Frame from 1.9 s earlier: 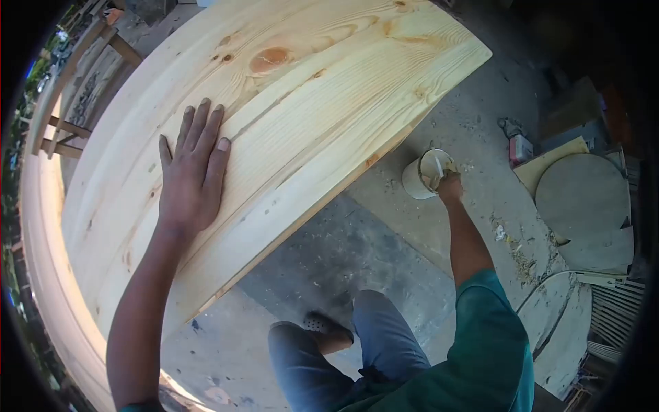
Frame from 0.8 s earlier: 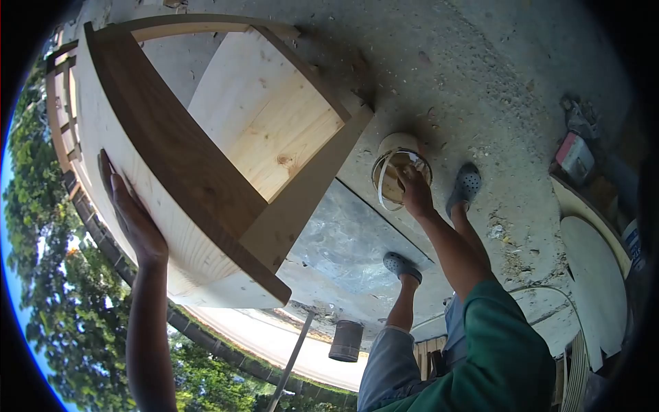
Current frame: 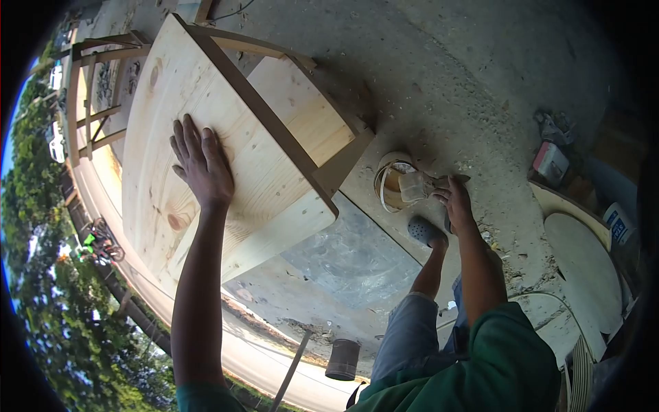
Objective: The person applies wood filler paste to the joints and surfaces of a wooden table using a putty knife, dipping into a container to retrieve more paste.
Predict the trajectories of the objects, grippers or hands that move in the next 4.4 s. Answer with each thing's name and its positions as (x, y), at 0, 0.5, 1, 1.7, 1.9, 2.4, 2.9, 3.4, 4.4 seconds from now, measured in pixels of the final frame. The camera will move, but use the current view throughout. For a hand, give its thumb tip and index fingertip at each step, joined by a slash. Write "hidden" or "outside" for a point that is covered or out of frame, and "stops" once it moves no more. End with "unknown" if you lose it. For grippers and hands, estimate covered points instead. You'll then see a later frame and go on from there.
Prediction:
wide paint brush: (424, 184) (348, 165) (373, 160) (297, 94) (347, 140) (223, 15) (238, 9) (223, 12) outside
right hand: (450, 177)/(441, 176) (372, 145)/(365, 142) (388, 163)/(386, 158) (325, 106)/(316, 97) (383, 138)/(375, 132) (227, 4)/(225, 8) outside outside/(236, 4) outside

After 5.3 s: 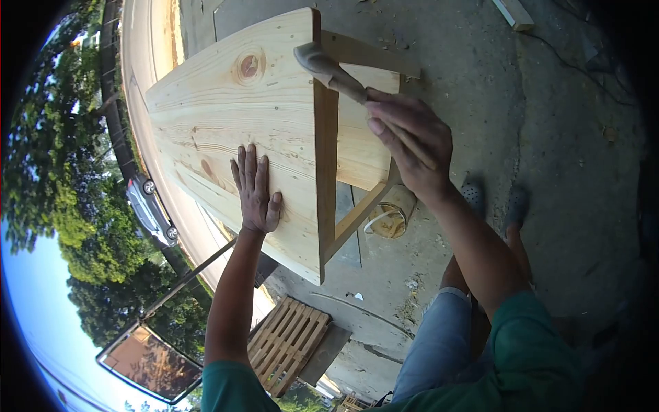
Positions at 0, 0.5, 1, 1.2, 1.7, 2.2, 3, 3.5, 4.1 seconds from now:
wide paint brush: (348, 84) (394, 63) (359, 232) (353, 285) (342, 265) (361, 181) (454, 74) (358, 218) (353, 244)
right hand: (371, 125)/(368, 105) (434, 70)/(424, 60) (383, 240)/(379, 234) (373, 288)/(368, 281) (364, 269)/(357, 262) (392, 209)/(389, 198) (408, 60)/(409, 39) (386, 222)/(379, 213) (378, 257)/(373, 248)

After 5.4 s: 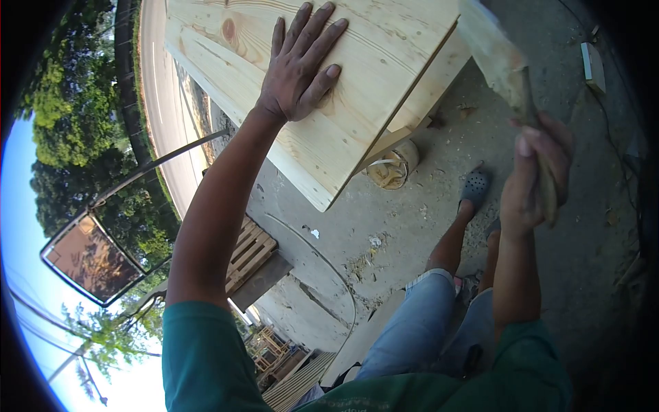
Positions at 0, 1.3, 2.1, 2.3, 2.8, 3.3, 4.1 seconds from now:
wide paint brush: (513, 82) (385, 170) (383, 179) (401, 190) (401, 163) (390, 164) (405, 171)
left hand: (340, 64)/(339, 16) (331, 69)/(334, 24) (331, 67)/(340, 23) (329, 64)/(337, 19) (338, 69)/(337, 17) (324, 68)/(317, 18) (335, 68)/(329, 14)
right hand: (498, 152)/(502, 135) (380, 171)/(382, 165) (386, 178)/(387, 176) (417, 193)/(411, 190) (417, 176)/(418, 172) (409, 172)/(410, 167) (410, 185)/(411, 180)

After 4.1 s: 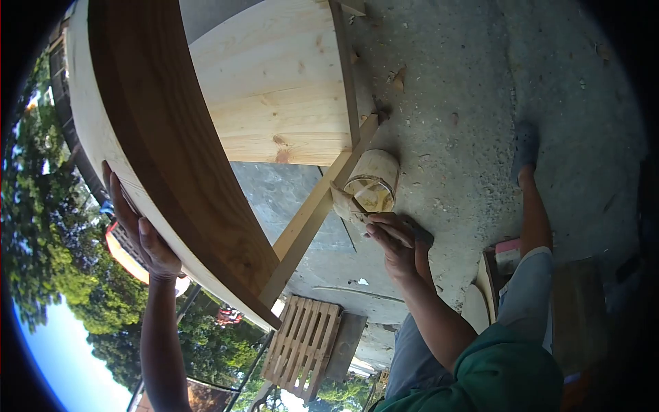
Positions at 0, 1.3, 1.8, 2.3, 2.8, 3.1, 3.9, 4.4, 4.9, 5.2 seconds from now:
wide paint brush: (357, 212) (380, 104) (368, 103) (389, 93) (376, 98) (374, 122) (374, 145) (348, 95) (338, 51) (318, 22)
pine table with lower shelf: (196, 144) (196, 144) (196, 144) (196, 144) (229, 151) (200, 175) (202, 143) (210, 136) (201, 151) (209, 163)
left hand: (137, 224)/(112, 168) (132, 238)/(105, 218) (352, 323)/(345, 299) (274, 234)/(223, 214) (253, 211)/(204, 194) (215, 235)/(173, 216) (137, 317)/(114, 310) (142, 325)/(115, 314) (144, 334)/(129, 329) (156, 331)/(144, 332)
right hand: (373, 224)/(372, 216) (382, 100)/(379, 97) (363, 94)/(363, 91) (387, 84)/(385, 81) (372, 97)/(368, 94) (371, 123)/(367, 121) (374, 143)/(367, 149) (366, 90)/(357, 91) (366, 56)/(357, 56) (368, 31)/(356, 30)

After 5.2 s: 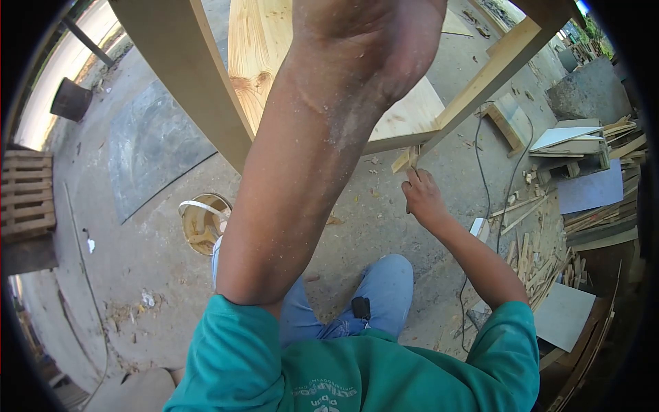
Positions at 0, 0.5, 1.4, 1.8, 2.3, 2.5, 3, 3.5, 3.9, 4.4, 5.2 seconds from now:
wide paint brush: (412, 163) (402, 173) (402, 165) (397, 195) (406, 179) (412, 188) (421, 176) (430, 211) (377, 246) (204, 244) (204, 223)
pine table with lower shelf: (422, 103) (418, 108) (400, 105) (386, 101) (383, 79) (382, 59) (382, 40) (378, 27) (339, 52) stops
right hand: (406, 199)/(408, 191) (399, 198)/(397, 194) (395, 190)/(395, 188) (403, 198)/(404, 193) (413, 180)/(413, 177) (413, 186)/(414, 183) (426, 179)/(428, 177) (440, 221)/(441, 218) (388, 251)/(387, 245) (209, 245)/(207, 234) (203, 217)/(204, 214)

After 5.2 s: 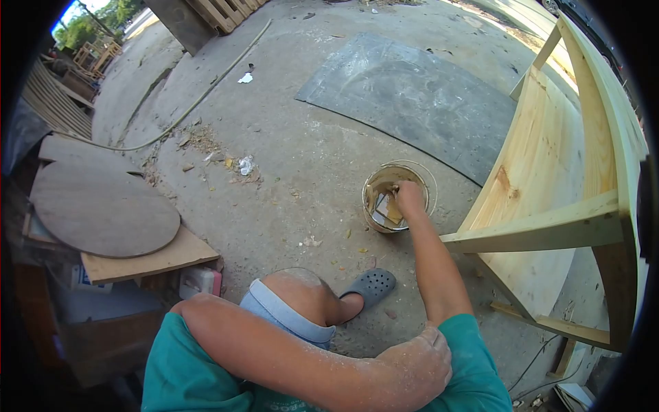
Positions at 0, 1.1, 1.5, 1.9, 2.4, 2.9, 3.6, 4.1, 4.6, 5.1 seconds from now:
wide paint brush: (389, 192) (413, 207) (453, 290) (489, 288) (497, 303) (506, 313) (512, 330) (506, 330) (509, 336) (522, 301)
left hand: (430, 384)/(430, 366) (416, 382)/(441, 363) (408, 390)/(428, 375) (415, 393)/(438, 376) (422, 383)/(444, 365) (428, 383)/(451, 364) (433, 386)/(456, 368) (435, 391)/(458, 373) (433, 400)/(455, 379) (426, 402)/(450, 384)
right hand: (396, 188)/(396, 186) (434, 219)/(429, 218) (464, 304)/(464, 297) (487, 308)/(492, 304) (494, 319)/(498, 316) (502, 328)/(506, 323) (503, 344)/(506, 339) (499, 348)/(502, 344) (501, 350)/(502, 347) (514, 302)/(520, 300)

